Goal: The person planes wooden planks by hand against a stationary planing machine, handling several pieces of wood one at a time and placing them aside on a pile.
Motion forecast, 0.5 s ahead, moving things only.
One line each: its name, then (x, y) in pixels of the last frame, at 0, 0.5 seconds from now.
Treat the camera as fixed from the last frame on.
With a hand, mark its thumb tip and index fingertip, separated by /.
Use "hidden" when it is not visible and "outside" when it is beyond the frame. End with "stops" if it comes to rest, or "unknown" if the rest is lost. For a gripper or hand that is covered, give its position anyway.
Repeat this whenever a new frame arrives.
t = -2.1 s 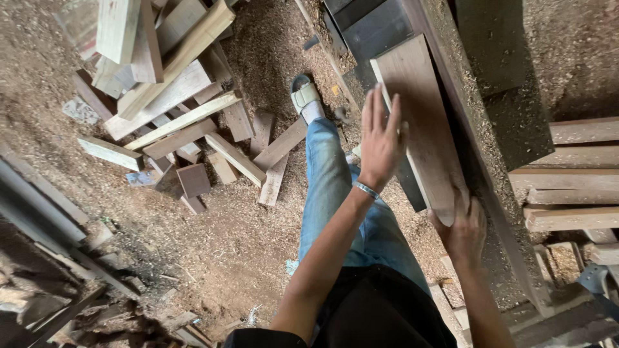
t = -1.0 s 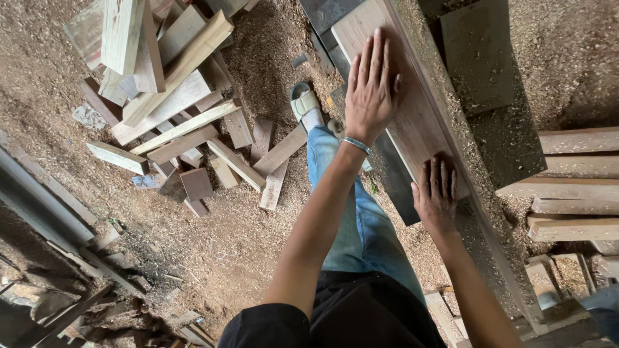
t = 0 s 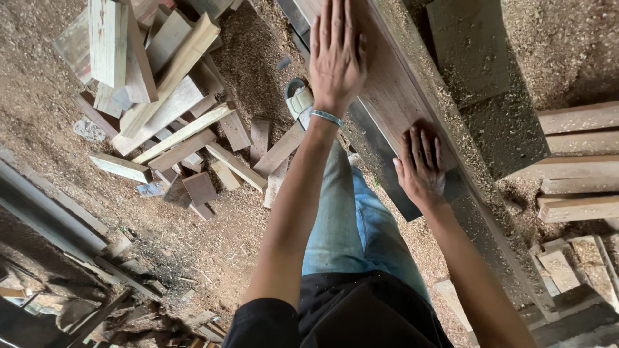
pale pinkish wooden plank: (383, 72) (369, 60)
left hand: (358, 34)/outside (336, 23)/outside
right hand: (394, 161)/(405, 136) (377, 152)/(391, 123)

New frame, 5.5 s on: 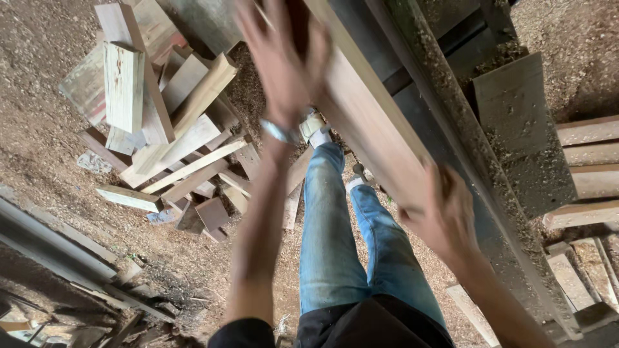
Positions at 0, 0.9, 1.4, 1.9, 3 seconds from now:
pale pinkish wooden plank: (356, 111) (456, 219) (437, 181) (421, 169) (382, 119)
right hand: (401, 211)/(429, 161) (492, 291)/(493, 295) (471, 248)/(467, 249) (458, 242)/(453, 241) (424, 209)/(427, 222)

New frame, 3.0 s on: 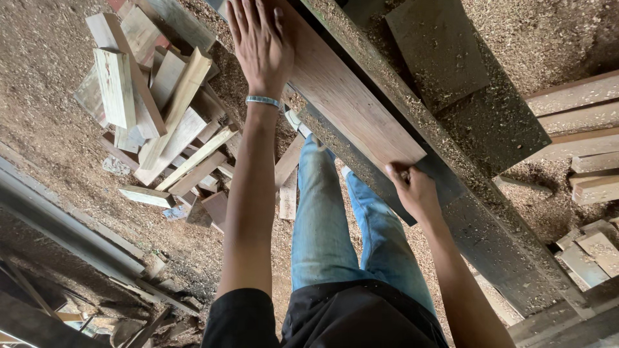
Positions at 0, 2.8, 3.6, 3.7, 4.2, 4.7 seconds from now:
pale pinkish wooden plank: (334, 79) (271, 13) (335, 195) (337, 203) (340, 217) (370, 195)
left hand: (273, 19)/outside outside (318, 184)/(323, 168) (324, 200)/(330, 185) (329, 221)/(325, 190) (393, 256)/(364, 197)
right hand: (390, 168)/(400, 185) (308, 92)/(327, 24) (405, 247)/(364, 244) (409, 250)/(372, 247) (418, 322)/(395, 259) (427, 292)/(420, 260)

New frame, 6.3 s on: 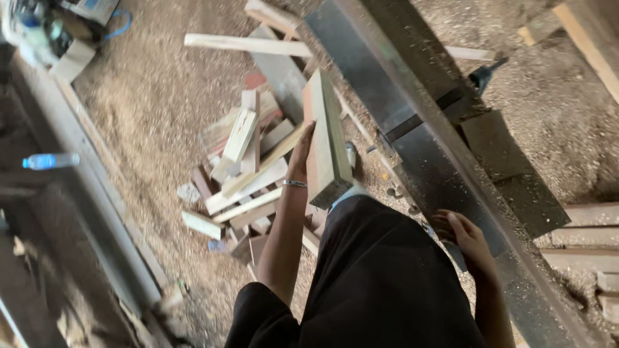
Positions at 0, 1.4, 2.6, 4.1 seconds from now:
pale pinkish wooden plank: (326, 138) (450, 219) (396, 160) (468, 216)
left hand: (313, 123)/(329, 124) (444, 217)/(459, 218) (371, 155)/(392, 149) (444, 220)/(448, 200)
right hand: (453, 214)/(440, 210) (459, 234)/(466, 220) (388, 180)/(406, 163) (479, 246)/(504, 217)

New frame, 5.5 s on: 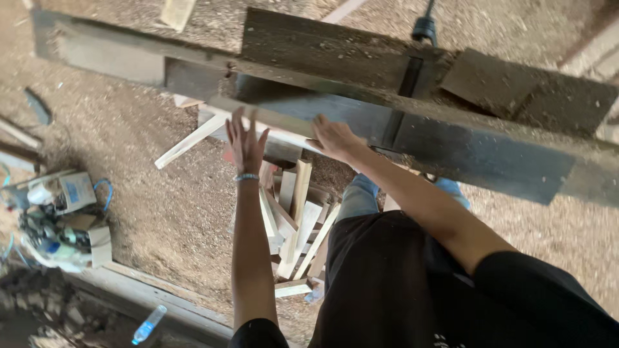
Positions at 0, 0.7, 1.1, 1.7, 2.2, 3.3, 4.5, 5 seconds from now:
pale pinkish wooden plank: (285, 126) (246, 192) (180, 226) (209, 241) (362, 298) stops
dark weathered wooden plank: hidden hidden hidden hidden hidden outside outside (548, 272)
left hand: (263, 128)/(256, 110) (260, 150)/(269, 139) (275, 188)/(234, 188) (265, 218)/(263, 216) (299, 244)/(303, 247) (373, 273)/(365, 268) (420, 254)/(414, 239) (545, 261)/(581, 269)
right hand: (311, 143)/(324, 130) (356, 158)/(349, 164) (454, 197)/(448, 197) (458, 214)/(455, 215) (441, 257)/(440, 255) outside outside (568, 318)/(583, 277)

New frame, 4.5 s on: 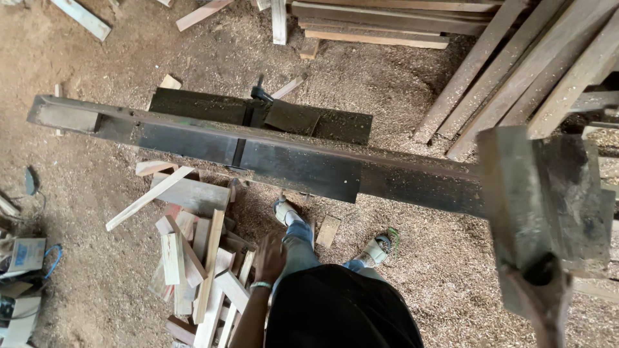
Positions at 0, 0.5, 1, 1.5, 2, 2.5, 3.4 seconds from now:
dark weathered wooden plank: (518, 213) (379, 252) (371, 238) (359, 191) (348, 191) (330, 176) (316, 168)
left hand: (285, 242)/(283, 232) (370, 240)/(383, 238) (365, 232)/(374, 226) (359, 193)/(361, 179) (329, 170)/(309, 179) (313, 160)/(294, 169) (299, 149)/(278, 154)
right hand: (500, 269)/(539, 253) (397, 287)/(419, 261) (395, 266)/(407, 246) (392, 220)/(398, 197) (389, 215)/(379, 196) (369, 204)/(359, 188) (355, 197)/(346, 179)

